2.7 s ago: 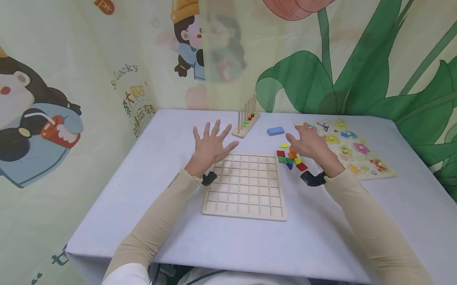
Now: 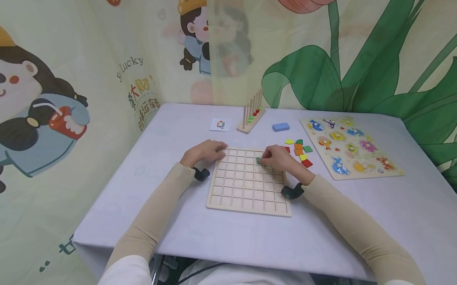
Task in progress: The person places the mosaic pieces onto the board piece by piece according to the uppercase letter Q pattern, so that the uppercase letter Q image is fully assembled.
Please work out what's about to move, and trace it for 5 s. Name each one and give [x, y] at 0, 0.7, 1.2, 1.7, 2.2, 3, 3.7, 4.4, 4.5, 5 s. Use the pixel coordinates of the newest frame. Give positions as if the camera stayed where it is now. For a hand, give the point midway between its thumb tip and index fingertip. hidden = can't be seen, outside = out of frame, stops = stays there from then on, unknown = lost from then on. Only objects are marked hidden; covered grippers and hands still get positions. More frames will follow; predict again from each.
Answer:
orange square tile: [298, 146] [298, 146] [298, 146] [298, 146] [299, 147] [296, 148] [292, 146] [264, 158] [259, 164] [258, 168]
right hand: [260, 160] [258, 162] [261, 159] [296, 150] [295, 152] [294, 150] [291, 147] [266, 160] [262, 164] [260, 168]

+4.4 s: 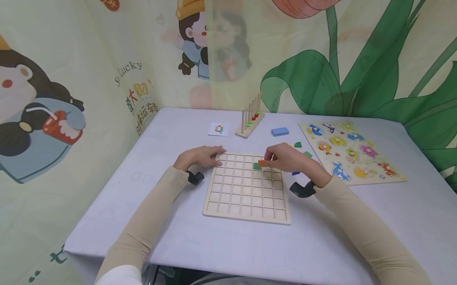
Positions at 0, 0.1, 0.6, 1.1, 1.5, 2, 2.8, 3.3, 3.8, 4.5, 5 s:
orange square tile: [263, 163] [258, 169] [257, 173] stops
orange square tile: [300, 158] [300, 158] [300, 158] [300, 158] [300, 158] [300, 158] [300, 159] [301, 159] [302, 158] [286, 157] [267, 169]
right hand: [265, 165] [260, 169] [259, 173] [258, 174] [257, 171] [258, 172] [294, 158] [304, 161] [305, 160] [287, 158] [270, 170]

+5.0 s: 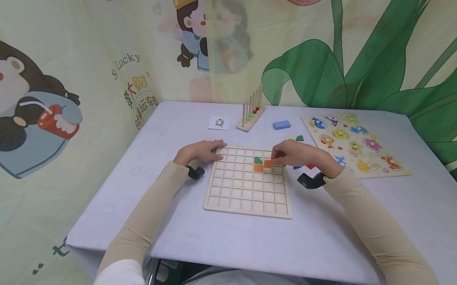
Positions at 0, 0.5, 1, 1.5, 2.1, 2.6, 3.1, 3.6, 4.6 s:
orange square tile: [268, 164] [258, 174] stops
green quarter-circle tile: [299, 138] [299, 138] [299, 138] [299, 138] [299, 138] [300, 141] [302, 143] [302, 148] [286, 153]
right hand: [271, 165] [261, 175] [260, 175] [260, 175] [274, 153] [296, 144] [300, 145] [298, 150] [288, 153]

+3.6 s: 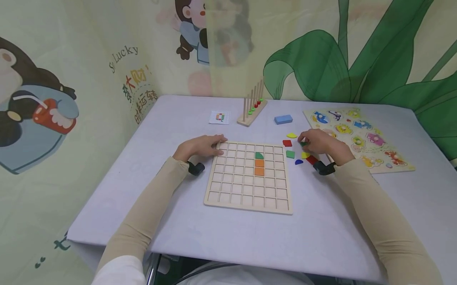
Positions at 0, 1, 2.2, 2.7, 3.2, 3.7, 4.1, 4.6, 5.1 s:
green quarter-circle tile: [303, 143] [288, 149] [260, 180] stops
right hand: [300, 146] [289, 149] [258, 176] [259, 178] [259, 179] [259, 178] [260, 175] [284, 145] [285, 145]

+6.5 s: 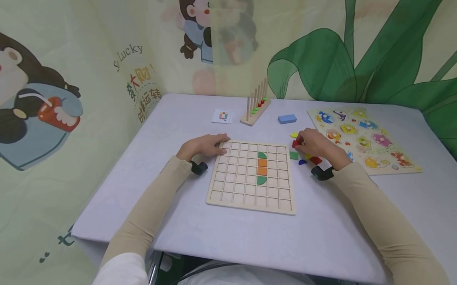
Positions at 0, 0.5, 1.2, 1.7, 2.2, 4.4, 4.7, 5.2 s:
red square tile: [296, 143] [290, 138] [255, 152] stops
red square tile: [316, 160] [316, 160] [316, 160] [316, 160] [316, 160] hidden [272, 151] [253, 170]
right hand: [296, 146] [286, 137] [253, 150] [251, 153] [250, 153] unknown

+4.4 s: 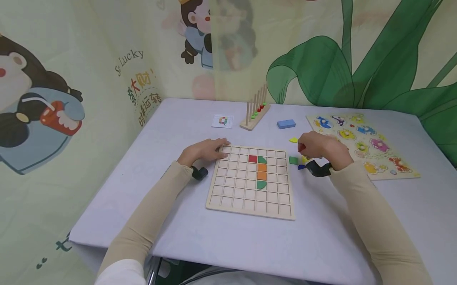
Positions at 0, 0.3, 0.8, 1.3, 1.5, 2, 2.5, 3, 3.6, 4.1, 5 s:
red square tile: hidden [271, 155] [252, 174] [251, 179] [249, 183] stops
yellow quarter-circle tile: [293, 140] [293, 140] [293, 140] [293, 140] [293, 140] [293, 140] [293, 140] [293, 140] [293, 140] [293, 140] [295, 149]

